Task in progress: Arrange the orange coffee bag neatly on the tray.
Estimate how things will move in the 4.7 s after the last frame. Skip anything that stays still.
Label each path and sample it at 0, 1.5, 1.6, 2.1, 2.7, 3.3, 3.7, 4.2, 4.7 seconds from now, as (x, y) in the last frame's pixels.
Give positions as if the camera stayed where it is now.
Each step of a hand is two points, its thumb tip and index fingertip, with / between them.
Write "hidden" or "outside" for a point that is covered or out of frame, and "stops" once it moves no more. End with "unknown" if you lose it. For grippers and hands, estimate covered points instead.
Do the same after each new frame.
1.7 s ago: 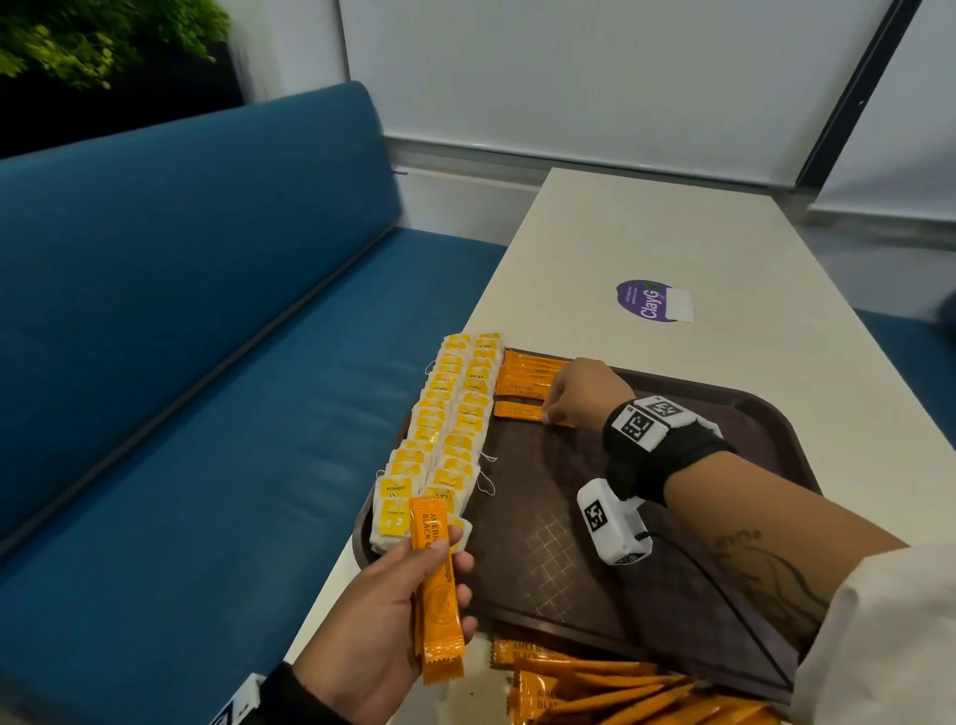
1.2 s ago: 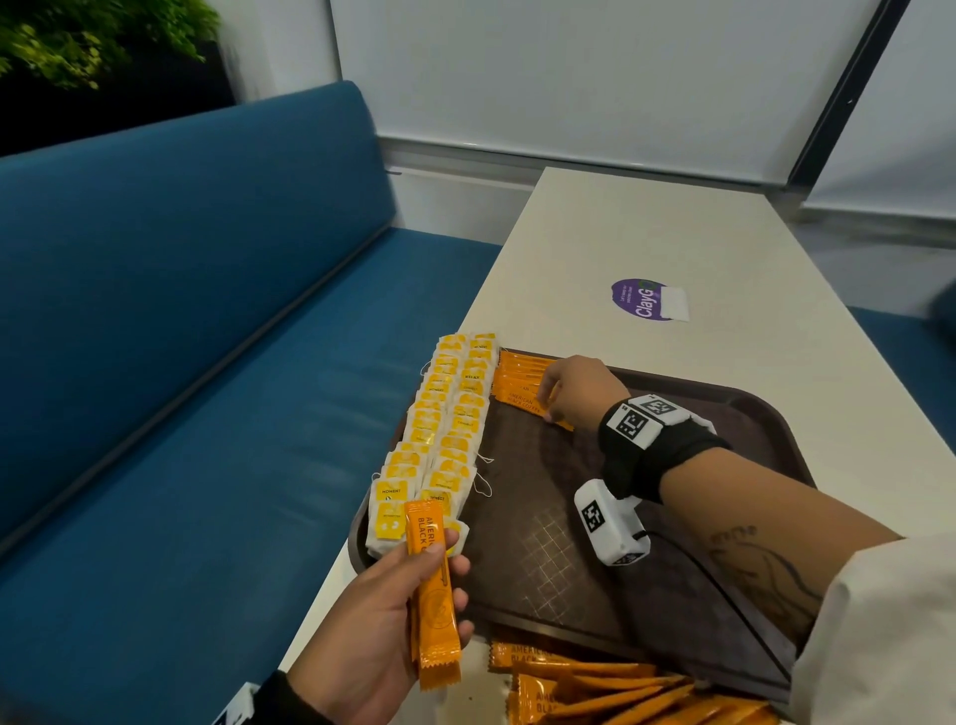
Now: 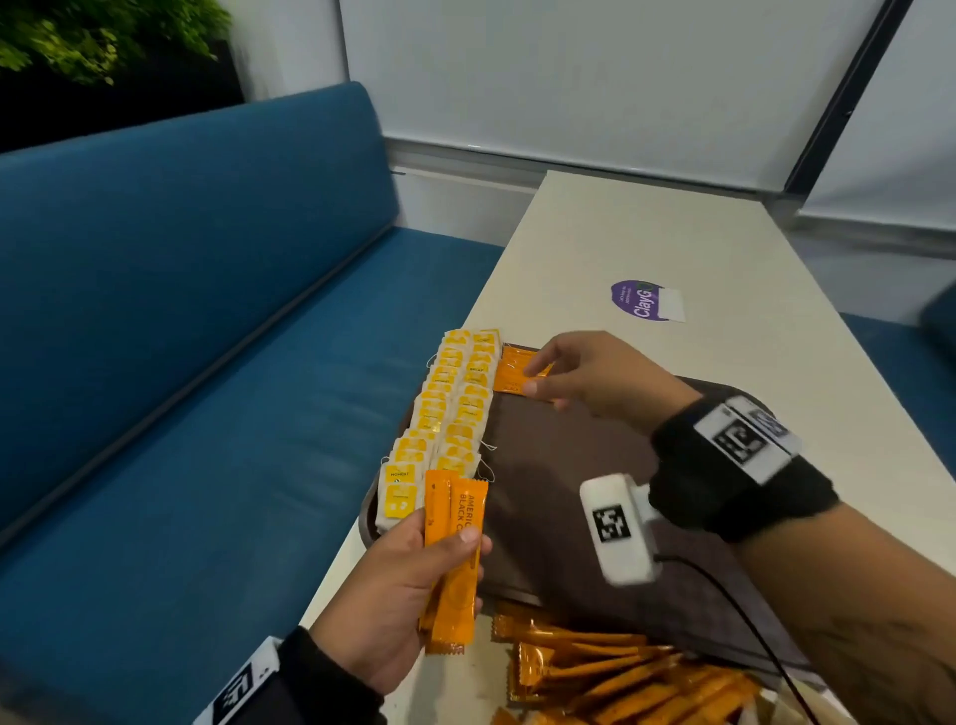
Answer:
orange coffee sachet: (463, 561) (535, 394) (533, 395) (534, 396) (536, 406) (536, 406) (536, 406) (536, 406) hidden
orange coffee sachet: hidden (415, 550) (414, 552) (422, 559) (508, 581) (637, 604) (580, 529) (562, 427) (528, 404)
orange coffee sachet: (438, 556) (420, 569) (418, 571) (416, 571) (467, 583) (487, 624) (465, 591) (430, 610) (399, 581)
left hand: (474, 523)/(479, 503) (424, 510)/(454, 507) (423, 513)/(452, 513) (435, 526)/(455, 521) (513, 540)/(509, 499) (563, 587)/(563, 564) (537, 546)/(520, 544) (447, 499)/(460, 507) (409, 503)/(425, 505)
right hand: (519, 380)/(523, 373) (556, 396)/(555, 392) (552, 391)/(549, 387) (540, 387)/(570, 390) (508, 573)/(523, 540) (665, 558)/(688, 592) (593, 574)/(582, 538) (576, 436)/(574, 429) (556, 401)/(551, 399)

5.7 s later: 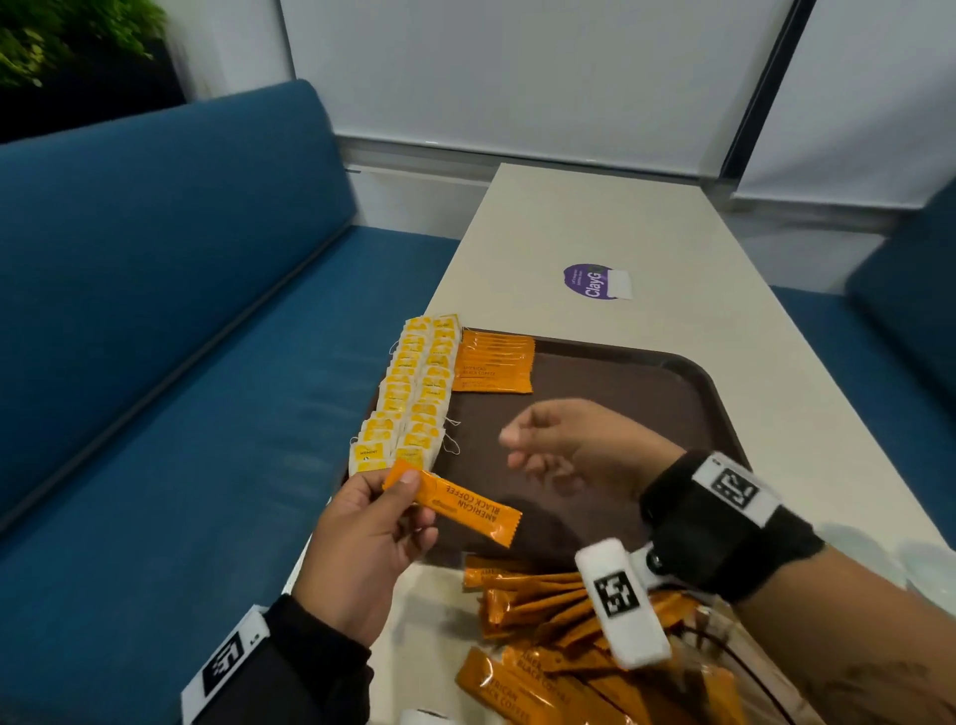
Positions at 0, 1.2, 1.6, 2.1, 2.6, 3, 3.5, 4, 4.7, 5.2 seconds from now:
orange coffee sachet: (454, 502) (496, 389) (488, 389) (487, 387) (488, 389) (486, 389) (486, 385) (493, 392) stops
bunch of orange coffee sachets: (550, 608) (550, 608) (550, 608) (550, 608) (550, 608) (550, 608) (550, 608) (550, 608) (618, 603) (636, 599)
left hand: (414, 469)/(421, 471) (405, 530)/(418, 511) (405, 530)/(417, 514) (404, 529)/(416, 515) (405, 527)/(411, 520) (405, 524)/(410, 520) (403, 526)/(408, 520) (456, 549)/(459, 533) (646, 665)/(594, 559) (643, 634)/(631, 572)
right hand: (501, 437)/(506, 440) (512, 384)/(514, 376) (492, 384)/(517, 378) (503, 380)/(519, 377) (498, 387)/(532, 373) (500, 388)/(532, 363) (495, 382)/(528, 357) (552, 384)/(572, 369) outside/(729, 673) (706, 724)/(719, 675)

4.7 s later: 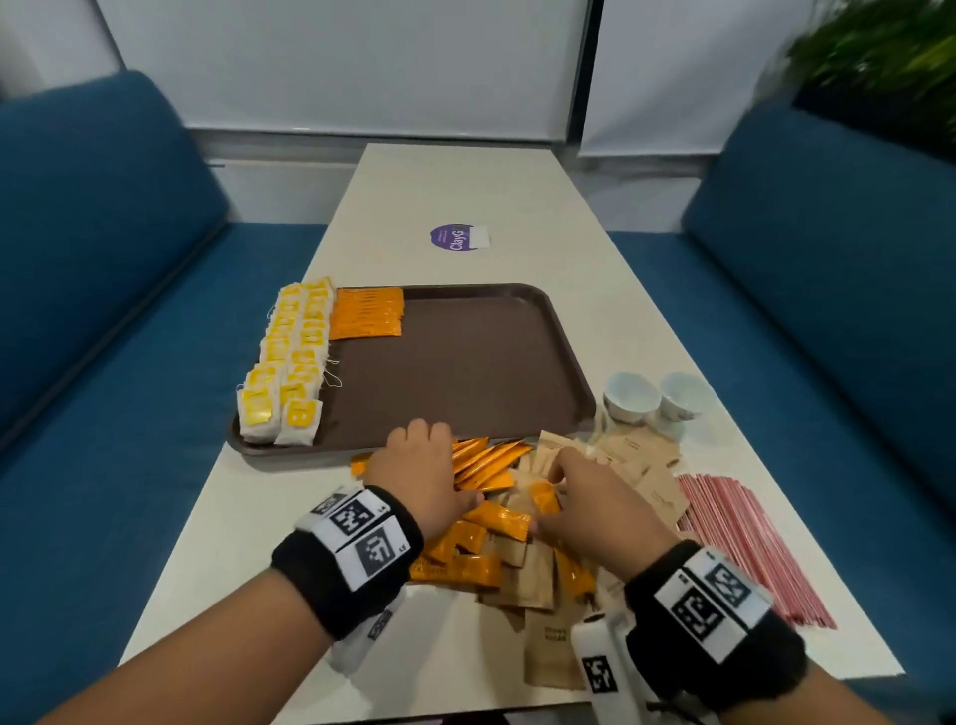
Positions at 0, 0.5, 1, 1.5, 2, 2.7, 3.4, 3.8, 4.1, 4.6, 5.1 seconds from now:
bunch of orange coffee sachets: (478, 463) (495, 460) (483, 427) (460, 416) (454, 466) (337, 451) (343, 467) (345, 465) (360, 436) (367, 434) (321, 435)
orange coffee sachet: (560, 535) (560, 529) (575, 470) (488, 419) (456, 434) hidden hidden hidden hidden hidden hidden
orange coffee sachet: hidden hidden hidden hidden hidden (410, 460) (407, 466) (408, 463) (427, 370) (438, 361) (404, 331)
left hand: (487, 485)/(448, 429) (489, 472)/(478, 434) (462, 434)/(476, 415) (476, 416)/(496, 386) (474, 406)/(496, 406) (370, 412)/(370, 390) (374, 428)/(372, 405) (373, 424)/(372, 403) (394, 394)/(381, 370) (401, 389)/(378, 368) (342, 382)/(336, 373)
right hand: (526, 520)/(543, 476) (531, 512)/(536, 478) (543, 446)/(555, 437) (479, 395)/(492, 348) (441, 412)/(445, 375) (467, 452)/(466, 457) (453, 466)/(460, 464) (450, 456)/(457, 463) (453, 336)/(446, 314) (406, 394)/(410, 388) (430, 348)/(420, 336)

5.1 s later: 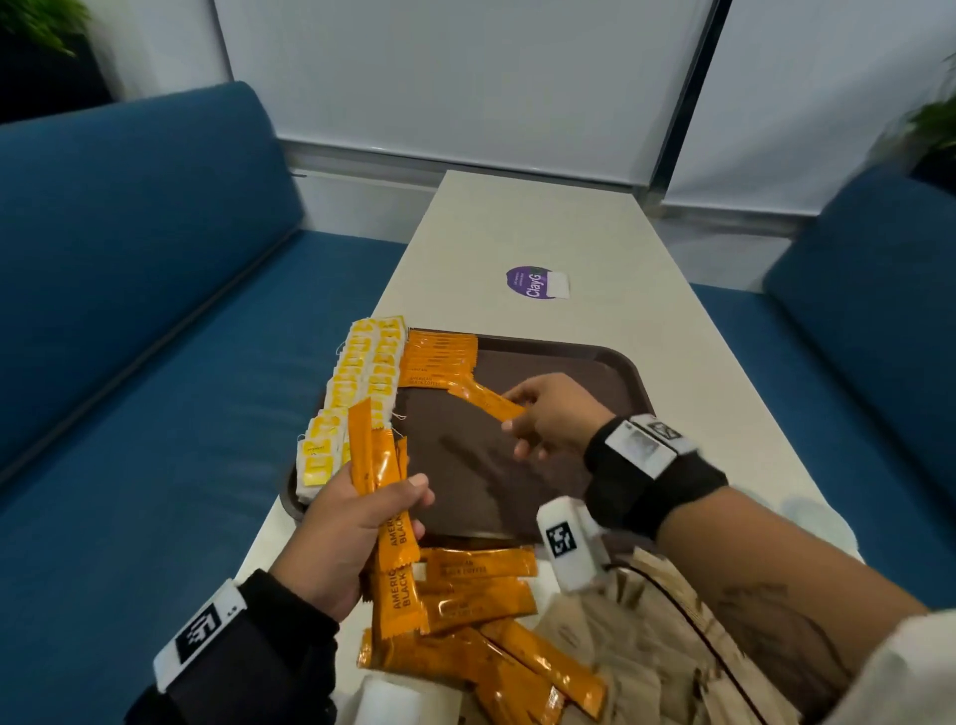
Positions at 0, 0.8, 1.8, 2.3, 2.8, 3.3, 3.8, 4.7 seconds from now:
bunch of orange coffee sachets: (385, 516) (334, 518) (358, 510) (370, 512) (360, 496) (339, 511) (354, 517) (341, 522)
orange coffee sachet: (487, 401) (433, 388) (430, 388) (430, 388) (430, 388) hidden hidden hidden
orange coffee sachet: hidden hidden (389, 495) (396, 447) (439, 439) (436, 391) stops
left hand: (423, 469)/(414, 451) (374, 478)/(370, 458) (384, 467)/(388, 431) (405, 467)/(407, 454) (405, 465)/(403, 451) (358, 464)/(361, 443) (373, 474)/(374, 448) (362, 479)/(361, 447)
right hand: (513, 425)/(503, 407) (454, 397)/(469, 395) (384, 490)/(399, 489) (412, 481)/(425, 477) (468, 405)/(465, 391) (464, 394)/(466, 384) (447, 388)/(462, 384) (449, 398)/(480, 389)

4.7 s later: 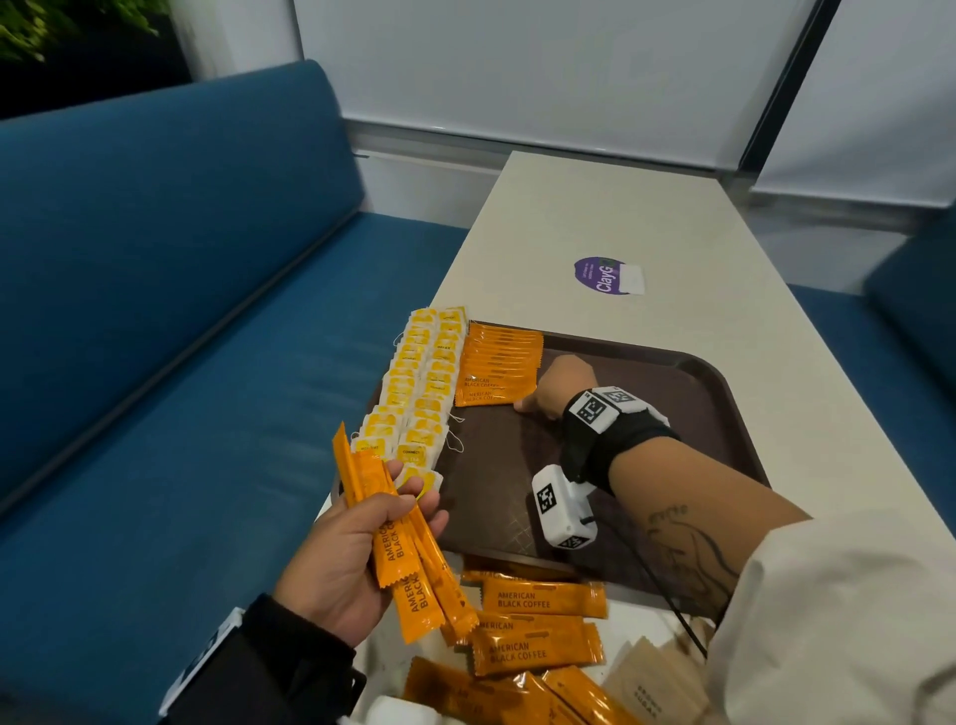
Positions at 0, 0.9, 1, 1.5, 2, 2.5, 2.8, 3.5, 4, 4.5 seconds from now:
bunch of orange coffee sachets: (394, 538) (406, 531) (407, 530) (406, 527) (388, 493) (409, 512) (418, 521) (401, 528) (372, 546) (381, 540)
orange coffee sachet: hidden hidden hidden hidden (433, 505) (486, 475) (502, 476) (538, 414) (500, 408) (493, 401)
left hand: (418, 493)/(419, 455) (429, 491)/(428, 456) (430, 492)/(429, 457) (426, 487)/(425, 453) (411, 452)/(394, 415) (435, 468)/(430, 431) (462, 492)/(446, 437) (442, 480)/(436, 453) (407, 471)/(413, 464) (415, 469)/(419, 469)
right hand: (510, 401)/(543, 392) (526, 402)/(551, 418) (519, 404)/(549, 414) (512, 396)/(547, 409) (457, 565)/(455, 513) (547, 447)/(512, 445) (567, 468)/(544, 488) (537, 429)/(533, 424) (520, 406)/(521, 404) (510, 396)/(522, 392)

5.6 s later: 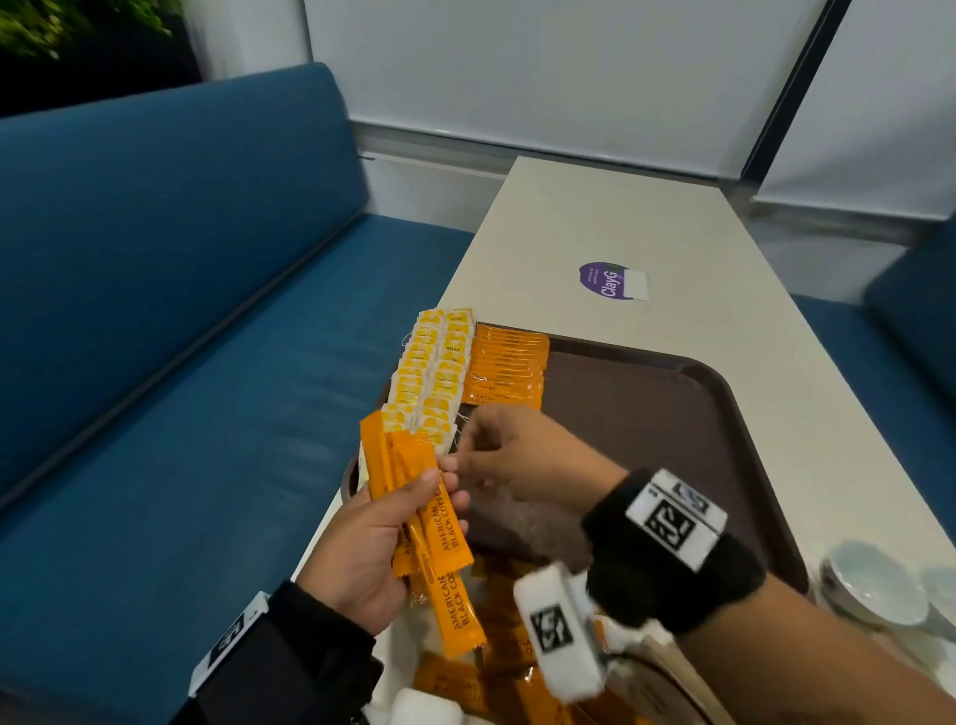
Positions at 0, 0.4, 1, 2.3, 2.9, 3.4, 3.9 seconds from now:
bunch of orange coffee sachets: (414, 526) (428, 552) (393, 535) (390, 466) (441, 518) (412, 517) (402, 515)
orange coffee sachet: (435, 505) (480, 541) (506, 413) stops
orange coffee sachet: hidden hidden hidden (446, 540) (490, 535) (519, 417) (507, 418)
left hand: (438, 466)/(452, 455) (480, 497)/(481, 482) (418, 455)/(422, 450) (402, 425)/(421, 425) (505, 529)/(495, 508) (411, 446)/(455, 478) (408, 453)/(439, 469)
right hand: (440, 458)/(456, 456) (473, 481)/(460, 444) (536, 420)/(538, 410) (434, 571)/(460, 558) (495, 491)/(493, 456) (549, 407)/(552, 392) (535, 415)/(537, 404)

